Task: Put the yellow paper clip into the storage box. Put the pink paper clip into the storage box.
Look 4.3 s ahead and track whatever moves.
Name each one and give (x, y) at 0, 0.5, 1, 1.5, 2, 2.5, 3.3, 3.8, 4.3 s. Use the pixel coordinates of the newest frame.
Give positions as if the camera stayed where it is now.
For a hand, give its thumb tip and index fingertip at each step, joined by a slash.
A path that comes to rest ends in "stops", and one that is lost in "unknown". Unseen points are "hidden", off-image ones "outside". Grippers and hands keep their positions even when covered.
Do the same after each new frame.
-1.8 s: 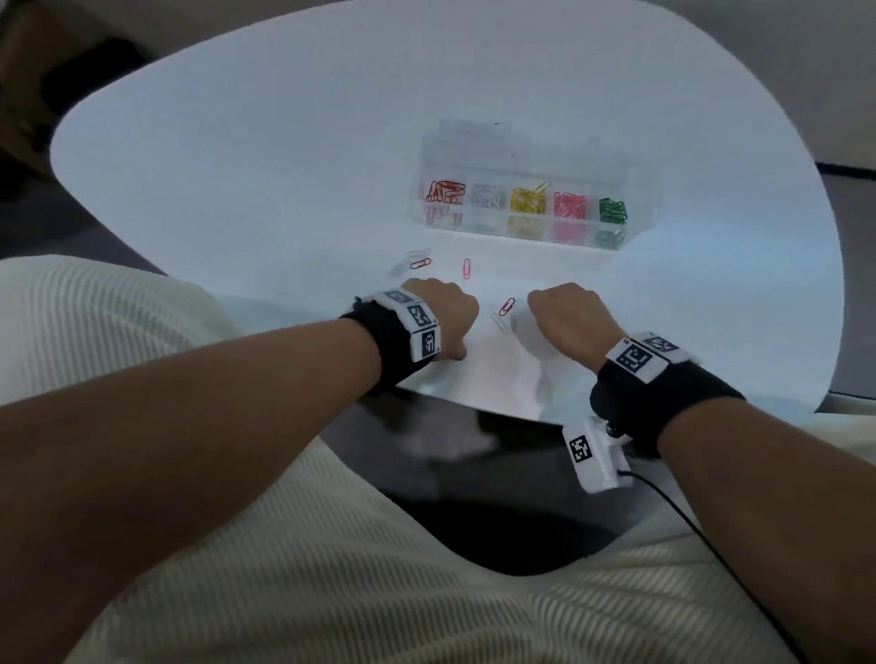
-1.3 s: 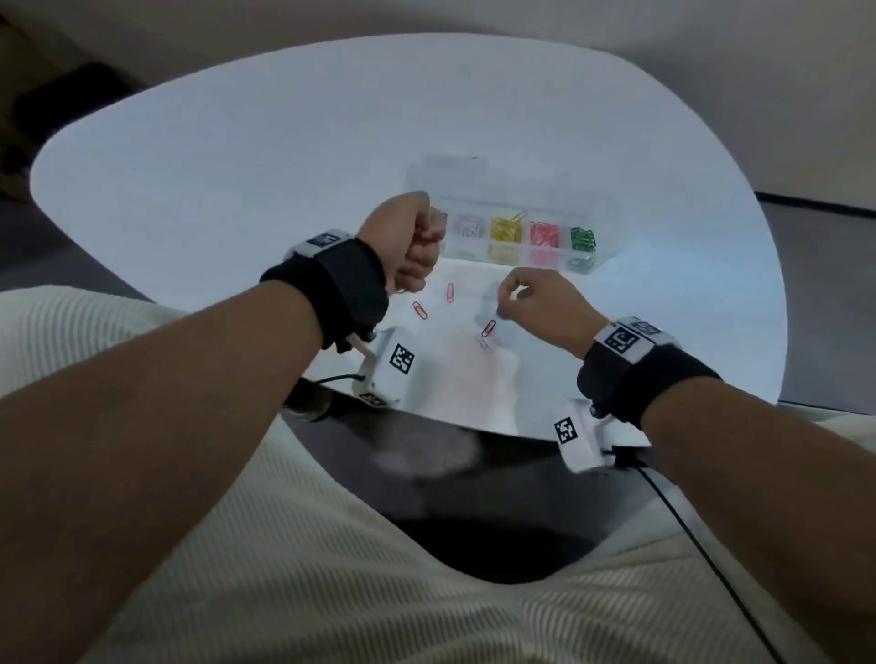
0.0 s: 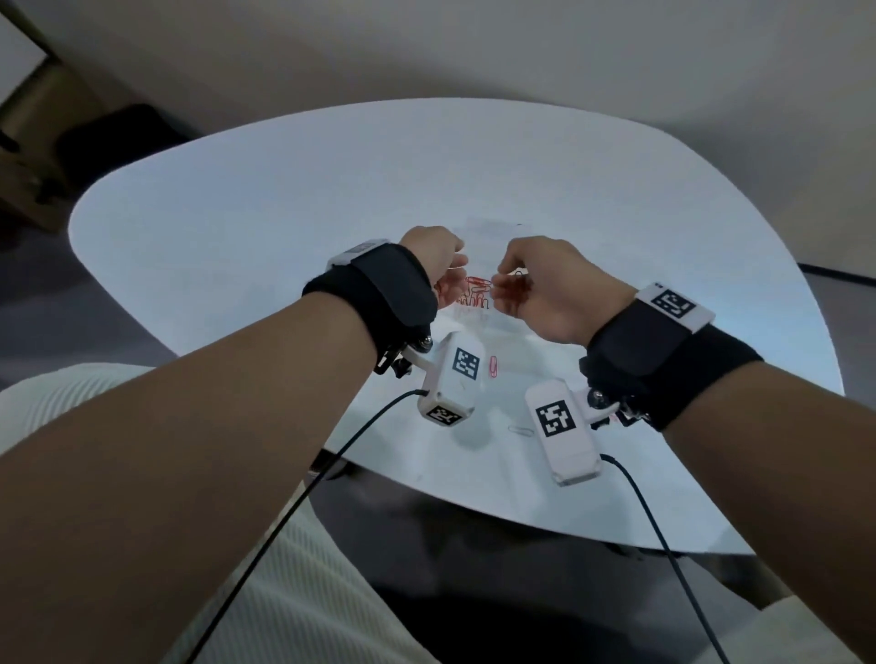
pink paper clip: (493, 366) (493, 366) (493, 366) (532, 345) (577, 322) (627, 296) hidden hidden hidden
left hand: (458, 249)/(471, 264) (468, 229)/(471, 253) (504, 344)/(500, 354) (499, 365)/(494, 352) (543, 375)/(547, 373) (614, 296)/(625, 291) (429, 360)/(433, 351) (430, 363)/(434, 357) (411, 371)/(416, 369)
right hand: (502, 274)/(500, 268) (517, 221)/(512, 238) (632, 362)/(623, 370) (611, 414)/(610, 414) (613, 347)/(606, 354) (665, 319)/(649, 321) (524, 425)/(507, 421) (521, 417)/(514, 421) (471, 355)/(449, 345)

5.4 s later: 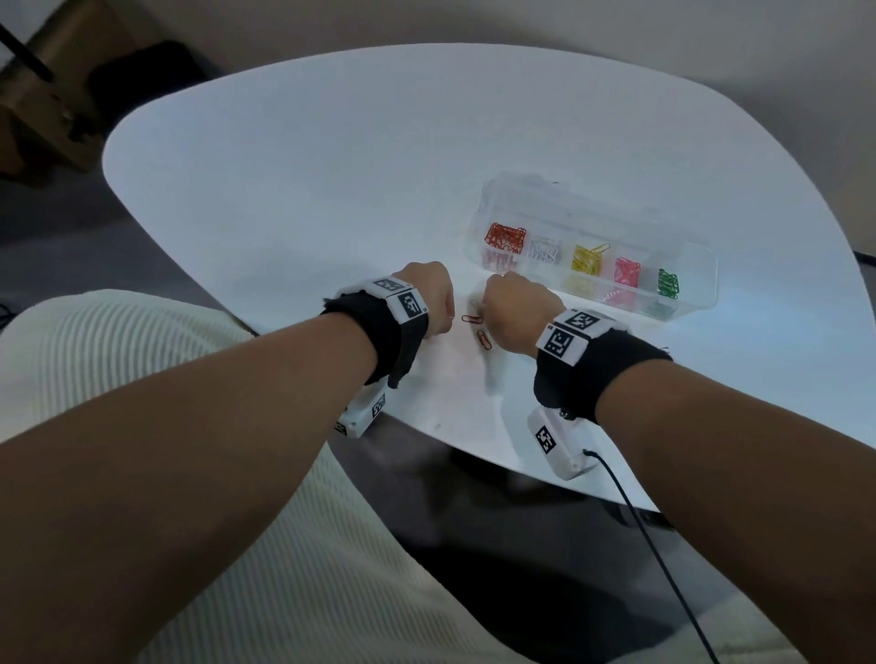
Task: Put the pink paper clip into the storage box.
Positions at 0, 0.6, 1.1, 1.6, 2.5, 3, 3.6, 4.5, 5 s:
left hand: (439, 321)/(450, 321) (451, 295)/(454, 305) (493, 340)/(451, 337) (469, 263)/(451, 290) (550, 207)/(555, 224) (556, 194)/(562, 196) (488, 220)/(483, 206) (482, 322)/(490, 309) (484, 289)/(484, 283)
right hand: (496, 309)/(495, 307) (554, 345)/(574, 326) (536, 326)/(551, 322) (489, 336)/(503, 332) (587, 198)/(586, 204) (582, 272)/(580, 260) (493, 357)/(485, 364) (510, 364)/(512, 358) (524, 242)/(510, 242)

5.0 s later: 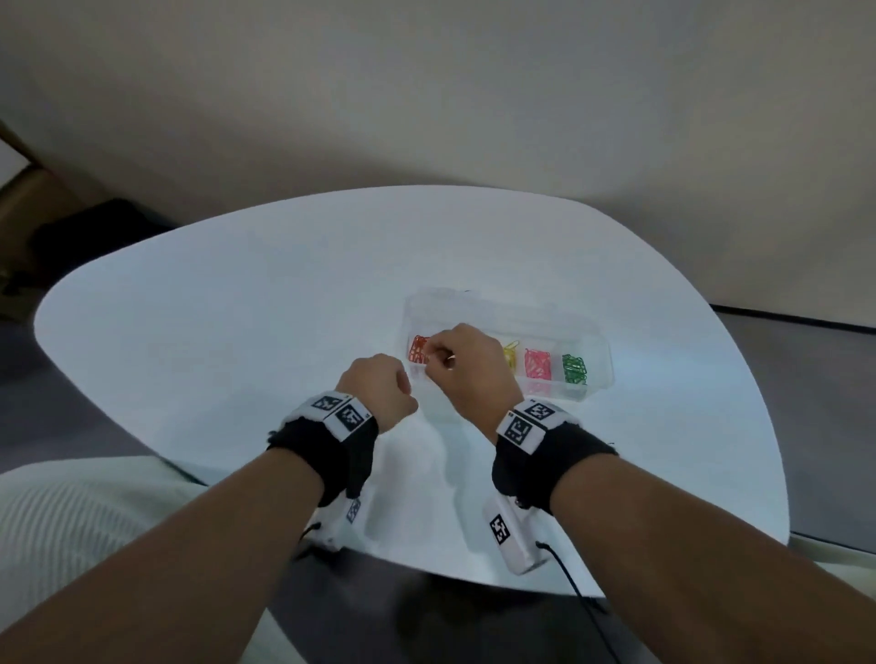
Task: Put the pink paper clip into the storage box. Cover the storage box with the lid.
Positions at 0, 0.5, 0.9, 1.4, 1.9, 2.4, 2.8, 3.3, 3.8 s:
clear plastic box lid: (504, 315) (504, 315) (508, 311) (526, 288) (531, 347) (545, 347) (534, 345) (533, 343) (539, 355)
left hand: (408, 398)/(408, 392) (441, 344)/(440, 341) (416, 291)/(415, 308) (398, 296)/(425, 274) (450, 362)/(467, 336) (449, 365)/(451, 362) (440, 364)/(445, 341) (471, 377)/(454, 353) (455, 364)/(455, 337)
right hand: (435, 354)/(425, 355) (483, 333)/(472, 329) (602, 338)/(598, 335) (636, 305)/(615, 307) (600, 375)/(579, 356) (617, 402)/(582, 385) (596, 378)/(587, 377) (603, 381)/(583, 377) (590, 382)/(583, 364)

